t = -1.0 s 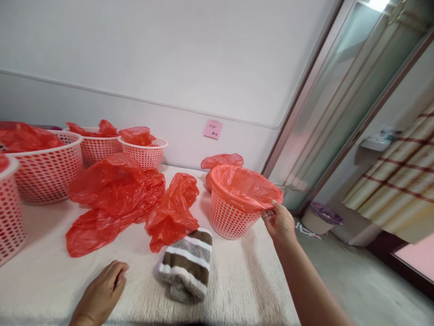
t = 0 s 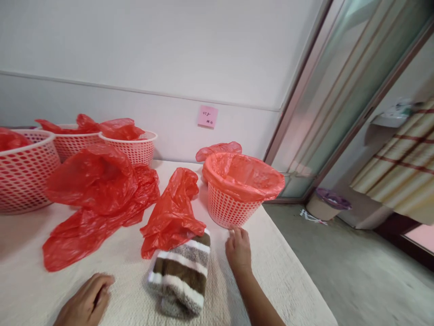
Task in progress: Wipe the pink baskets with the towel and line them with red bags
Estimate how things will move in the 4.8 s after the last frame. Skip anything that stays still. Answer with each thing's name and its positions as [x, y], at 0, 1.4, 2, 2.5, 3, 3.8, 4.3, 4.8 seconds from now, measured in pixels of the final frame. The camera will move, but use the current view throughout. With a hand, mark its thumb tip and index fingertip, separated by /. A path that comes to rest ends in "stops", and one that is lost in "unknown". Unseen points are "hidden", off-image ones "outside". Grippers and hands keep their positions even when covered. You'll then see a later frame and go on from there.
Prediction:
pink basket lined with a red bag: [237, 190] [234, 177] stops
left hand: [108, 288]/[112, 282] [108, 288]/[113, 281] [105, 289]/[114, 285] [104, 292]/[113, 288] [119, 283]/[115, 283] [119, 289]/[117, 285] [118, 289]/[116, 288] [116, 286]/[113, 287]
right hand: [233, 237]/[230, 225] [229, 216]/[229, 204] [228, 212]/[229, 203] [223, 227]/[223, 223] [212, 251]/[212, 246] [214, 255]/[214, 251] [216, 256]/[214, 252] [216, 259]/[212, 256]

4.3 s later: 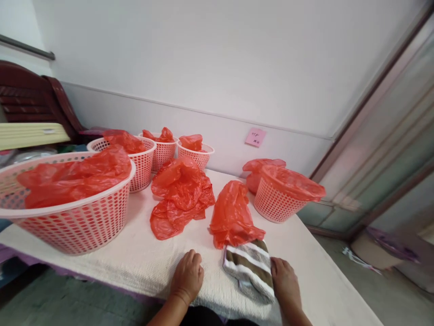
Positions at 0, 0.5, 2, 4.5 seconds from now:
pink perforated basket: [71, 204] [71, 204] [71, 204] [145, 248]
red plastic bag: [76, 177] [76, 177] [76, 177] [149, 223]
left hand: [202, 266]/[199, 264] [200, 263]/[198, 263] [195, 262]/[198, 263] [107, 319]/[115, 304]
right hand: [274, 264]/[270, 261] [277, 267]/[271, 263] [279, 270]/[271, 265] [278, 274]/[271, 268]

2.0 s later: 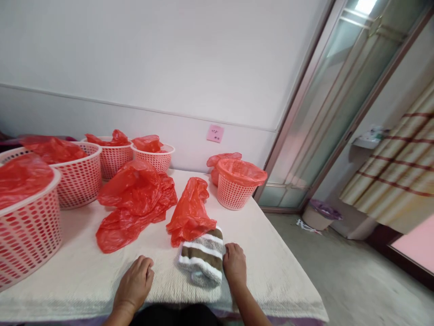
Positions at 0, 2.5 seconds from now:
pink perforated basket: [24, 222] [68, 269]
red plastic bag: [22, 178] [74, 240]
left hand: [147, 268]/[152, 268] outside

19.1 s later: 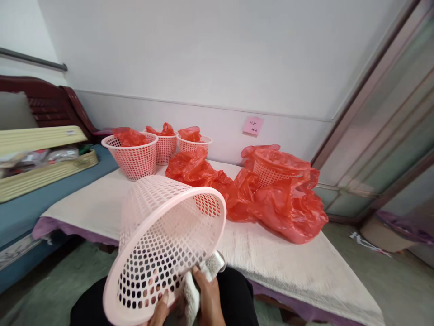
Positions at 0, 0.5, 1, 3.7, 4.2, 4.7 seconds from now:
pink perforated basket: [165, 246] [164, 243] [163, 249] hidden hidden [200, 257]
brown, grey and white striped towel: [202, 281] [213, 271] [235, 245] [177, 247] [189, 253] [173, 267]
right hand: [195, 267]/[195, 259] [203, 263]/[207, 255] [218, 250]/[221, 245] [167, 255]/[163, 232] [170, 255]/[165, 241] [169, 296]/[168, 288]

